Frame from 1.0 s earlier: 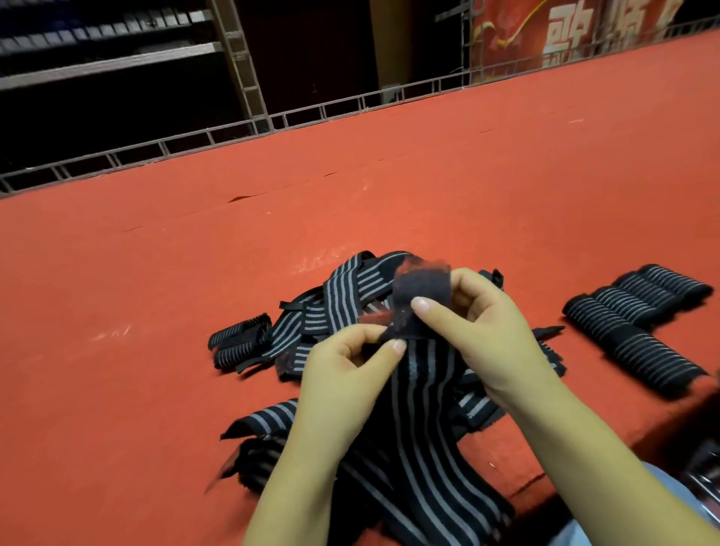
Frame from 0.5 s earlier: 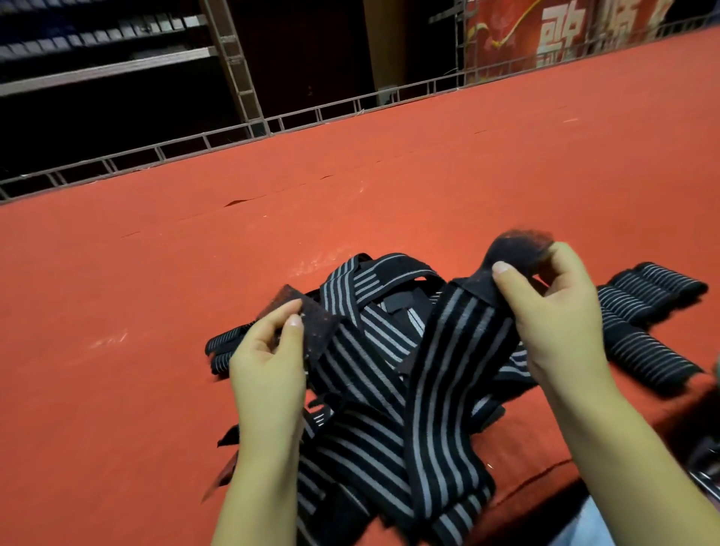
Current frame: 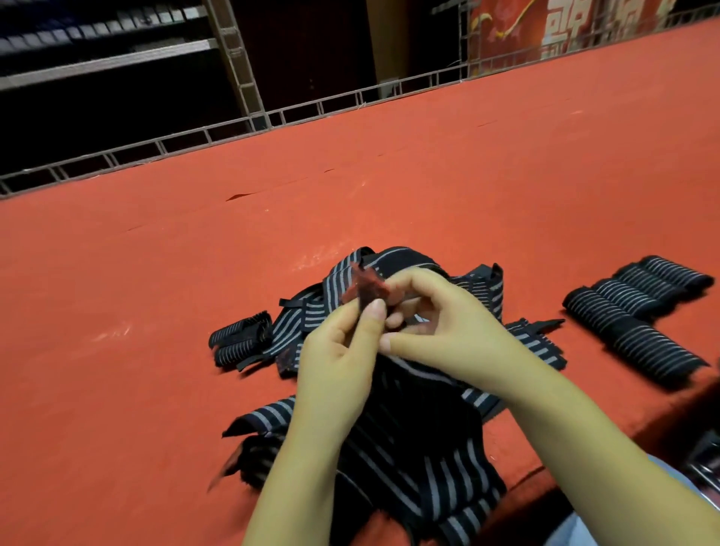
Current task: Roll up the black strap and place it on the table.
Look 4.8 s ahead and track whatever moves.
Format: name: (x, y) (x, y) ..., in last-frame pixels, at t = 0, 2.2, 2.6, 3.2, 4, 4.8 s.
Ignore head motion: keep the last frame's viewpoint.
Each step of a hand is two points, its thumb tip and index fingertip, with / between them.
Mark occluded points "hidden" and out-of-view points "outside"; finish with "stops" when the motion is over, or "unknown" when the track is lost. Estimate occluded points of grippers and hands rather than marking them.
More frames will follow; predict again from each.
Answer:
black strap with grey stripes: (377, 450) (408, 463) (430, 396) (373, 282) (368, 253) (374, 287)
black strap with grey stripes: (444, 439) (447, 452) (407, 396) (357, 259) (354, 225) (368, 273)
right hand: (376, 341)/(375, 305) (417, 290)/(426, 302) (390, 267)/(413, 243) (364, 55)/outside (384, 210)/(370, 203) (362, 243)/(397, 140)

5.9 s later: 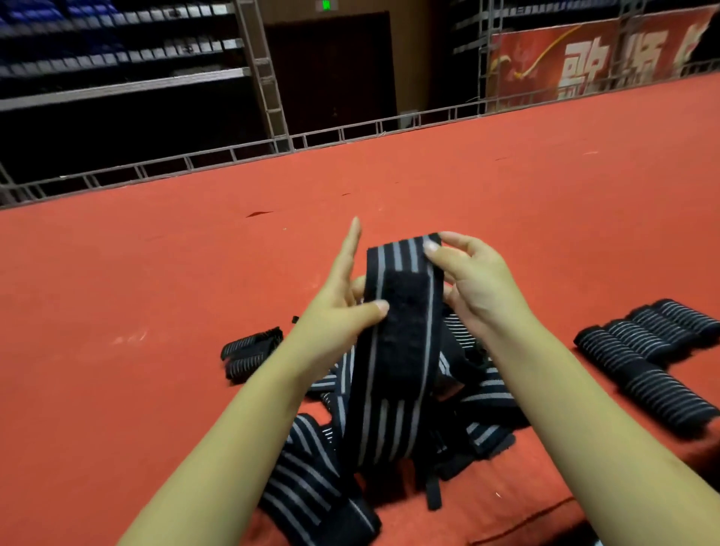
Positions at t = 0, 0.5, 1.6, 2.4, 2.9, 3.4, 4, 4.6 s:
black strap with grey stripes: (391, 360) (381, 403) (350, 410) (352, 378) (335, 369) (350, 423) (350, 374) (360, 426)
black strap with grey stripes: (396, 343) (398, 414) (442, 377) stops
black strap with grey stripes: hidden (420, 289) (391, 297) (431, 192) (392, 310) (385, 345) (433, 338) (381, 372)
left hand: (389, 304)/(360, 215) (351, 324)/(313, 267) (322, 339)/(327, 325) (332, 315)/(305, 272) (280, 266)/(323, 274) (370, 314)/(364, 300) (322, 312)/(336, 299) (345, 298)/(358, 327)
right hand: (425, 244)/(433, 232) (392, 343)/(394, 329) (409, 309)/(400, 271) (433, 137)/(427, 139) (381, 224)/(370, 209) (424, 289)/(393, 313) (448, 290)/(458, 270) (386, 315)/(392, 304)

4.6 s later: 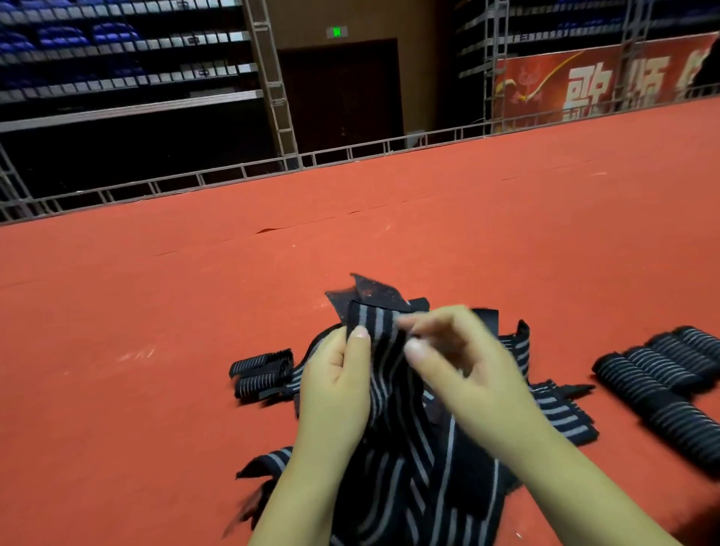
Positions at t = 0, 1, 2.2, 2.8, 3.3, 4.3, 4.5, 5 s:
black strap with grey stripes: (377, 462) (399, 378) (395, 446) (392, 445) (401, 454) (390, 309) (384, 313) (391, 344)
black strap with grey stripes: (399, 405) (445, 441) (426, 458) (430, 463) (407, 460) (393, 297) (388, 301) (395, 333)
left hand: (362, 326)/(375, 355) (385, 329)/(362, 278) (393, 323)/(423, 306) (388, 313)/(423, 315) (391, 320)/(410, 318) (406, 261)/(381, 207) (400, 253)/(352, 172) (375, 183)/(344, 156)
right hand: (406, 346)/(412, 334) (481, 296)/(472, 306) (422, 321)/(422, 330) (413, 330)/(421, 337) (417, 314)/(417, 317) (420, 141)/(420, 127) (420, 155)/(409, 140) (386, 289)/(362, 269)

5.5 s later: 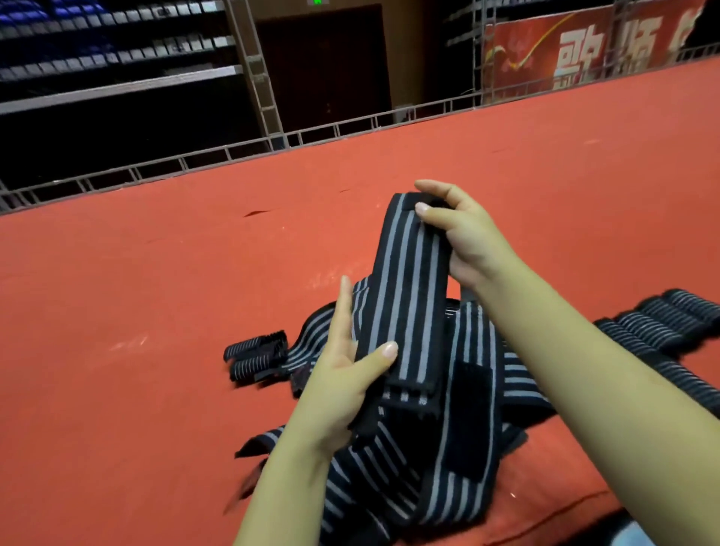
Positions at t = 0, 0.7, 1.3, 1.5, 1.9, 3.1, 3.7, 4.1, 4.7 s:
black strap with grey stripes: (407, 315) (370, 346) (398, 405) (393, 394) (372, 412) (293, 368) (304, 362) (297, 345) (341, 389)
black strap with grey stripes: (405, 298) (361, 324) (394, 386) (390, 381) (387, 397) (390, 340) (434, 298) stops
black strap with grey stripes: (360, 298) (360, 298) (360, 298) (360, 298) (360, 298) (360, 298) (322, 309) (275, 220) (359, 368)
left hand: (405, 342)/(352, 271) (339, 298)/(306, 254) (388, 355)/(351, 295) (359, 339)/(336, 290) (369, 347)/(345, 298) (274, 364)/(287, 310) (289, 374)/(292, 309) (276, 350)/(266, 303) (343, 345)/(358, 340)
right hand: (413, 210)/(411, 185) (397, 354)/(382, 347) (400, 354)/(406, 317) (409, 372)/(406, 331) (404, 371)/(395, 335) (404, 279)/(404, 265) (361, 275)/(352, 264) (346, 196)/(338, 171) (405, 344)/(401, 354)

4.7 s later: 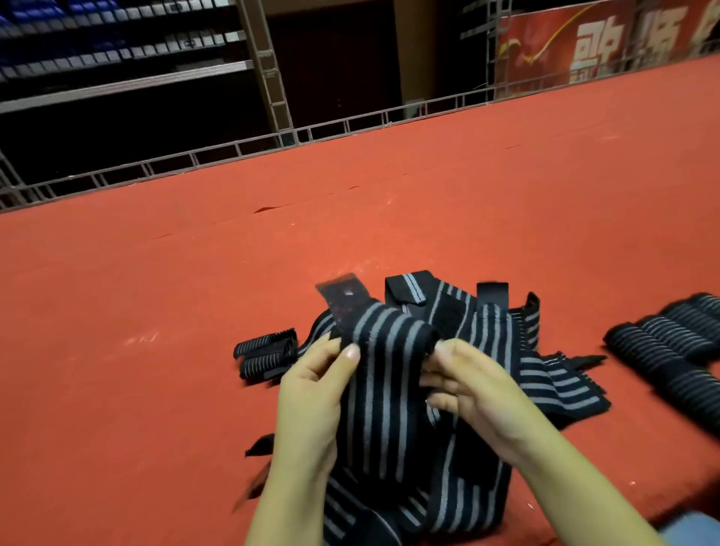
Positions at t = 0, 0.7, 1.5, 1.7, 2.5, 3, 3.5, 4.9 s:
black strap with grey stripes: (354, 394) (359, 398) (395, 416) (396, 419) (414, 429) (417, 429) (415, 438) (347, 325)
black strap with grey stripes: (388, 388) (439, 403) (453, 422) (470, 417) (471, 420) (475, 419) (448, 439) hidden
left hand: (356, 348)/(372, 344) (351, 353)/(324, 344) (390, 332)/(395, 293) (388, 331)/(387, 315) (393, 339)/(405, 321) (418, 322)/(418, 327) (405, 352)/(422, 340) (321, 125)/(294, 104)
right hand: (422, 349)/(417, 359) (457, 302)/(457, 291) (419, 355)/(417, 285) (429, 317)/(421, 312) (420, 317)/(422, 327) (418, 319)/(425, 329) (421, 346)/(416, 343) (373, 240)/(381, 148)

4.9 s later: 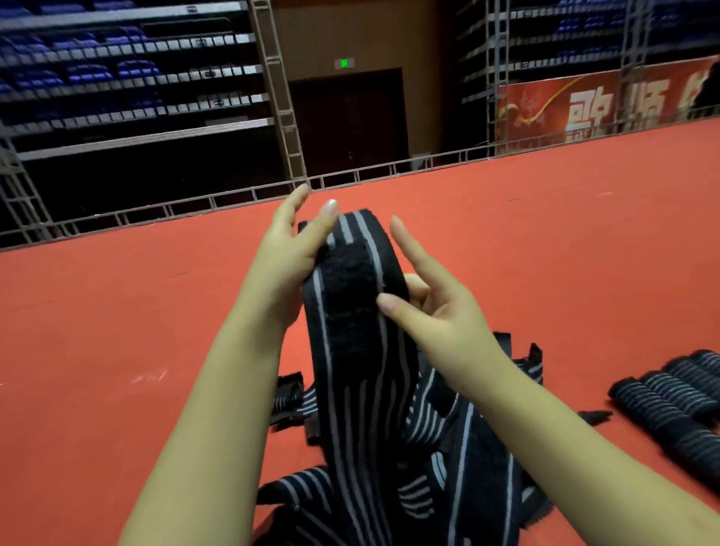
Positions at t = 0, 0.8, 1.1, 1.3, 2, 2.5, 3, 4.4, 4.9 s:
black strap with grey stripes: (358, 371) (382, 370) (396, 348) (397, 352) (410, 441) (403, 463) (408, 470) (396, 422) (423, 447)
black strap with grey stripes: (360, 355) (383, 354) (397, 326) (398, 333) (415, 434) (407, 458) (415, 466) (474, 341) (474, 341)
left hand: (342, 198)/(319, 178) (380, 301)/(321, 237) (376, 336)/(340, 283) (376, 336)/(336, 286) (398, 387)/(350, 316) (353, 369)/(367, 348) (383, 385)/(394, 358) (381, 421)/(371, 342) (331, 363)/(325, 348)
right hand: (384, 296)/(392, 221) (371, 273)/(362, 248) (401, 253)/(397, 235) (401, 256)/(395, 240) (414, 348)/(427, 332) (419, 379)/(417, 356) (412, 367)/(404, 371) (409, 345)/(385, 374) (430, 383)/(424, 361)

